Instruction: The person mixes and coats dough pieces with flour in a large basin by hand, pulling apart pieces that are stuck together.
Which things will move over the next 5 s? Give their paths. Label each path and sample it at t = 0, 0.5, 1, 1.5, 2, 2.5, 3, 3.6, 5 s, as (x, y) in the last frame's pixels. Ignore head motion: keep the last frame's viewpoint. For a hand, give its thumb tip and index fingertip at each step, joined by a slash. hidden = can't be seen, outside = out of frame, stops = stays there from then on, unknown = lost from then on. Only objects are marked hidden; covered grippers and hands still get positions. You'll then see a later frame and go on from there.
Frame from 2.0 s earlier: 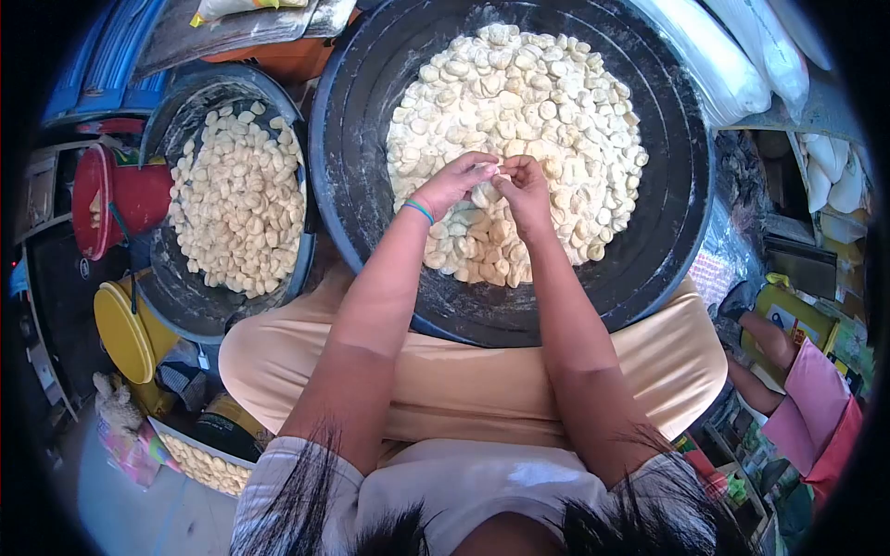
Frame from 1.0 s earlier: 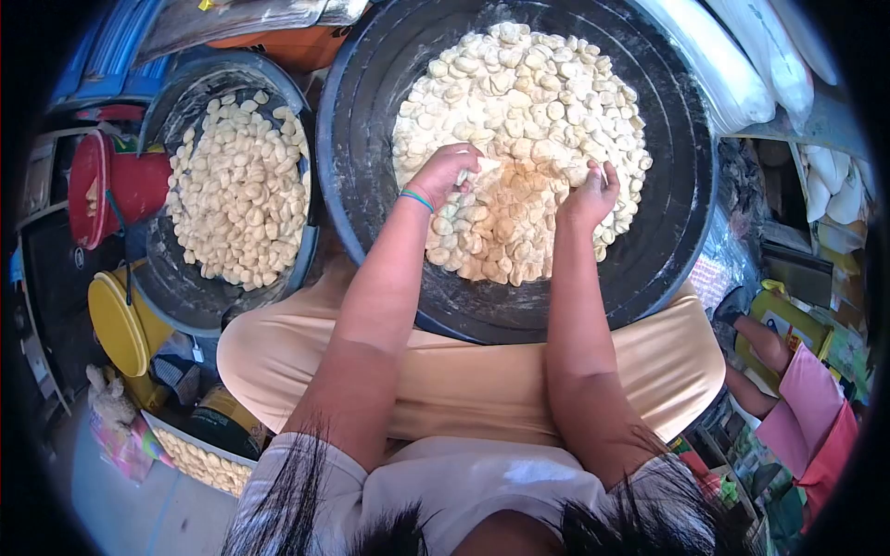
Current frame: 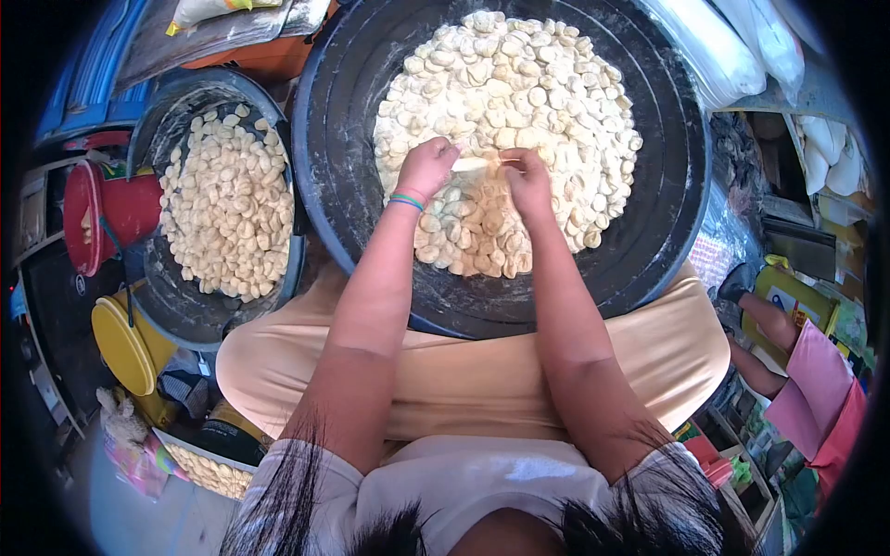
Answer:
pile of floured dough pieces: (508, 136) (508, 136) (513, 135) (525, 142) stops
clump of stuck dough pieces: hidden hidden hidden (517, 143) (569, 297) (530, 270) (485, 250) (467, 231) (484, 256)
left hand: (461, 150)/(450, 160) (443, 134)/(434, 143) (454, 145)/(444, 145) (442, 202)/(436, 193) (512, 320)/(555, 245) (504, 259)/(537, 224) (459, 229)/(505, 220) (453, 220)/(495, 222) (486, 246)/(496, 252)
right hand: (508, 162)/(506, 155) (452, 216)/(445, 198) (489, 152)/(479, 131) (525, 145)/(524, 122) (573, 308)/(573, 252) (557, 281)/(551, 242) (498, 284)/(499, 246) (517, 251)/(503, 215) (501, 256)/(485, 223)

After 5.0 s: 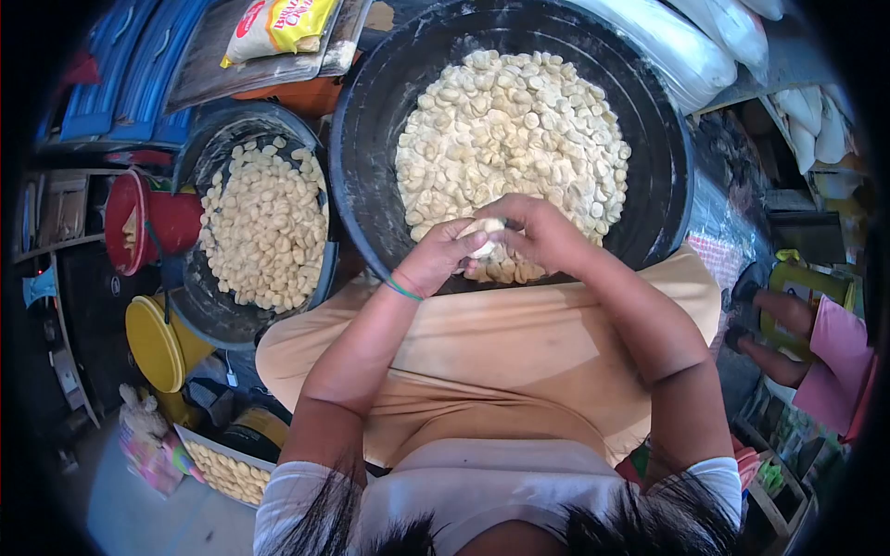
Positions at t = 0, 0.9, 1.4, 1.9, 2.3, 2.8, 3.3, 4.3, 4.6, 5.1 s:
pile of floured dough pieces: (512, 156) (507, 161) (501, 152) (497, 150) (494, 152) (487, 150) (487, 150) (485, 151) (492, 153) (492, 153)
small clump of dough pieces: hidden hidden hidden hidden hidden hidden hidden (414, 139) (404, 188) (380, 183)
left hand: (482, 228)/(493, 236) (393, 191)/(368, 165) (383, 183)/(362, 170) (378, 178)/(359, 166) (377, 179)/(354, 164) (375, 179)/(353, 165) (375, 179)/(353, 168) (372, 181)/(356, 174) (370, 178)/(349, 166) (364, 172)/(371, 174)
right hand: (494, 234)/(480, 209) (479, 259)/(496, 250) (425, 209)/(439, 175) (443, 172)/(471, 149) (478, 158)/(497, 129) (433, 200)/(426, 182) (429, 217)/(419, 202) (418, 143)/(420, 127) (404, 196)/(398, 185) (426, 177)/(417, 155)

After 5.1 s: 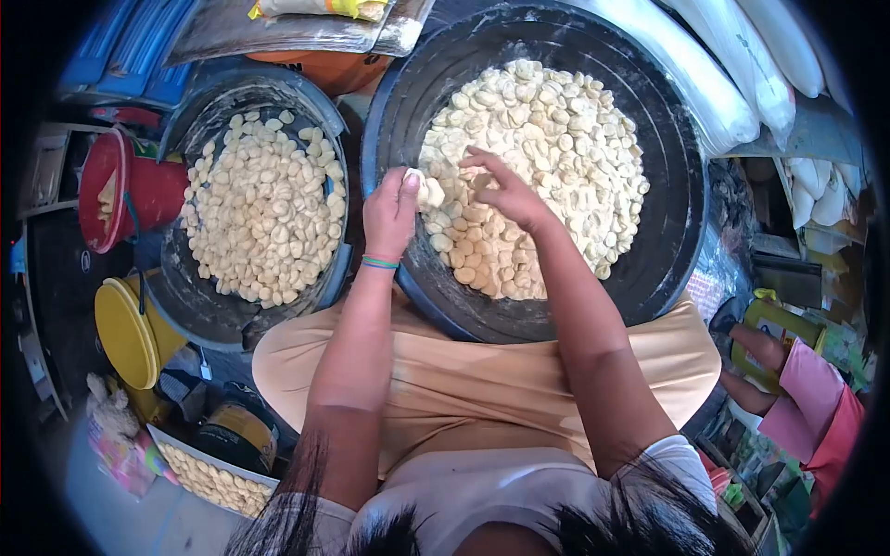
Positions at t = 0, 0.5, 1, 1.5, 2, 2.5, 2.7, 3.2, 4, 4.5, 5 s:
pile of floured dough pieces: (535, 175) (529, 172) (532, 170) (534, 172) (553, 170) (551, 177) (551, 186) (550, 183) (549, 183) (581, 204) (536, 180)
handful of dough pieces: hidden hidden hidden hidden hidden hidden hidden hidden (497, 261) (342, 230) hidden
left hand: (413, 176)/(414, 178) (418, 186)/(412, 178) (415, 182)/(410, 177) (406, 179)/(408, 175) (462, 163)/(444, 153) (490, 291)/(480, 266) (475, 204)/(455, 185) (492, 289)/(479, 275) (486, 278)/(492, 243) (342, 262)/(325, 209) (398, 190)/(398, 160)
right hand: (476, 192)/(467, 166) (460, 152)/(479, 125) (483, 191)/(478, 152) (502, 244)/(492, 217) (505, 303)/(488, 285) (471, 231)/(477, 200) (497, 314)/(487, 288) (486, 265)/(495, 245) (493, 284)/(503, 244) (360, 259)/(344, 194) (491, 251)/(504, 223)

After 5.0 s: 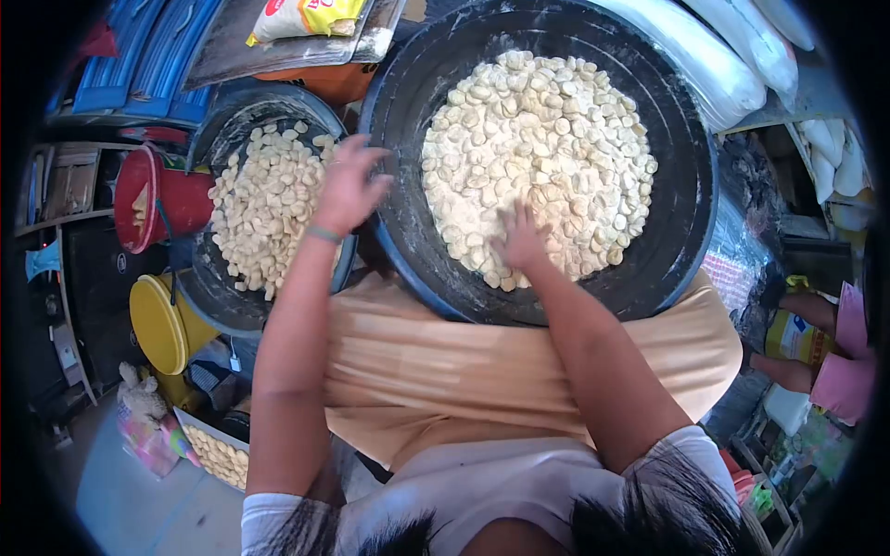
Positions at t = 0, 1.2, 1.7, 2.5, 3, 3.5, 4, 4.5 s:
small cluster of dough pieces: hidden hidden (480, 217) (472, 226) (424, 173) (467, 188) (469, 189) (441, 171)
left hand: (383, 179)/(380, 152) (493, 249)/(494, 232) (468, 219)/(464, 204) (470, 231)/(473, 215) (428, 178)/(425, 175) (464, 197)/(459, 168) (462, 197)/(450, 188) (446, 179)/(435, 162)
right hand: (492, 238)/(506, 210) (536, 154)/(558, 128) (488, 225)/(486, 215) (471, 230)/(472, 219) (496, 184)/(506, 169) (476, 179)/(468, 179) (480, 178)/(475, 170) (463, 147)/(469, 134)

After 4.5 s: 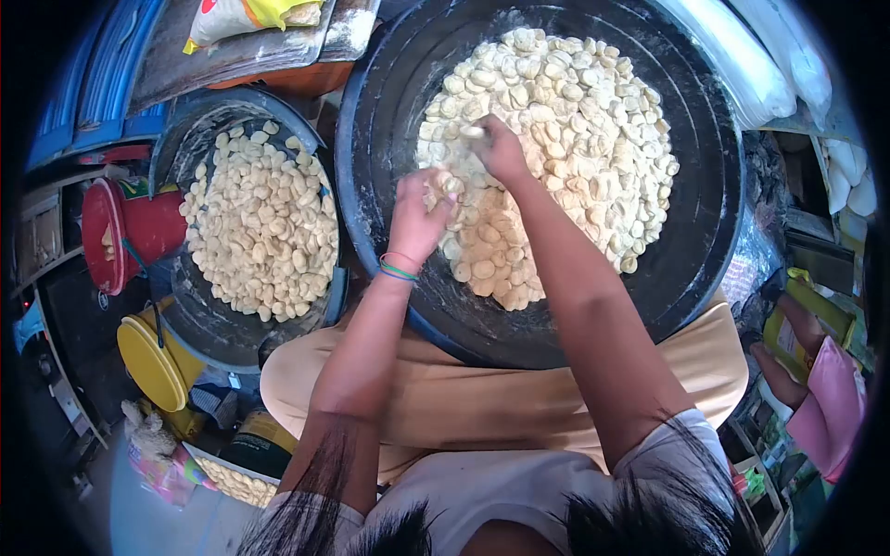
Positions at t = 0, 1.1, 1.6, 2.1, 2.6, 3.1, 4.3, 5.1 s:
pile of floured dough pieces: (547, 164) (551, 154) (551, 163) (551, 167) (547, 166) (550, 169) (578, 175) (578, 175)
large clump of stuck dough pieces: hidden hidden hidden hidden hidden hidden (575, 267) (593, 340)
left hand: (451, 199)/(436, 176) (464, 140)/(449, 120) (475, 289)/(476, 257) (501, 266)/(486, 219) (504, 206)/(490, 186) (508, 228)/(494, 202) (580, 272)/(574, 234) (589, 334)/(611, 283)
right hand: (466, 149)/(472, 131) (480, 295)/(466, 270) (469, 206)/(474, 177) (530, 257)/(543, 218) (567, 276)/(586, 283) (545, 272)/(552, 284) (596, 254)/(576, 247) (627, 341)/(632, 314)

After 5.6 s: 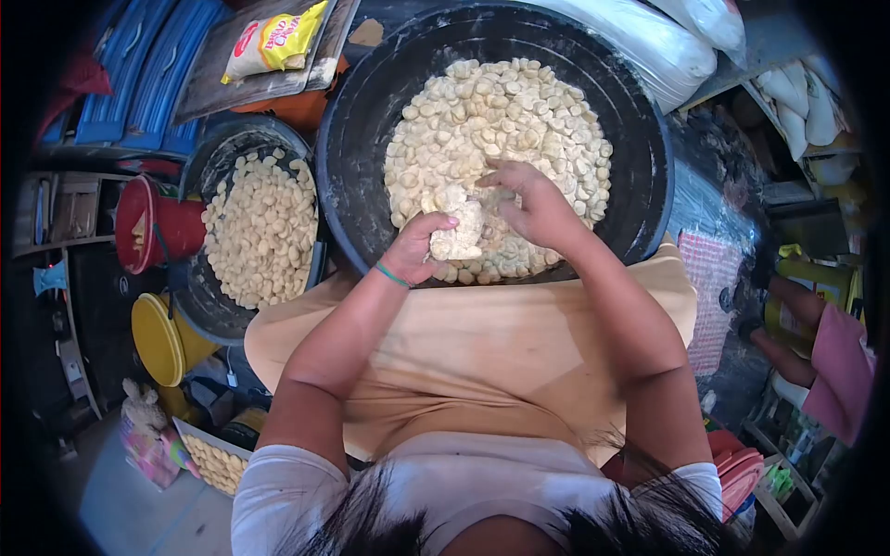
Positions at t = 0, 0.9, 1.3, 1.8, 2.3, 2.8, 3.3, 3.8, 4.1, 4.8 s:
large clump of stuck dough pieces: (453, 225) (445, 222) (447, 218) (451, 210) (448, 216) (449, 206) (451, 195) (445, 205) (454, 213) (409, 236)
left hand: (454, 216)/(478, 206) (452, 216)/(465, 198) (439, 220)/(458, 194) (448, 199)/(459, 191) (464, 218)/(467, 198) (454, 213)/(457, 192) (444, 204)/(452, 186) (441, 189)/(454, 188) (452, 195)/(467, 203) (414, 218)/(414, 227)
right hand: (485, 200)/(483, 172) (496, 167)/(492, 164) (473, 206)/(471, 188) (470, 210)/(468, 190) (471, 206)/(459, 191) (470, 208)/(470, 191) (469, 202)/(473, 176) (487, 177)/(492, 173) (462, 215)/(457, 172) (520, 236)/(531, 241)

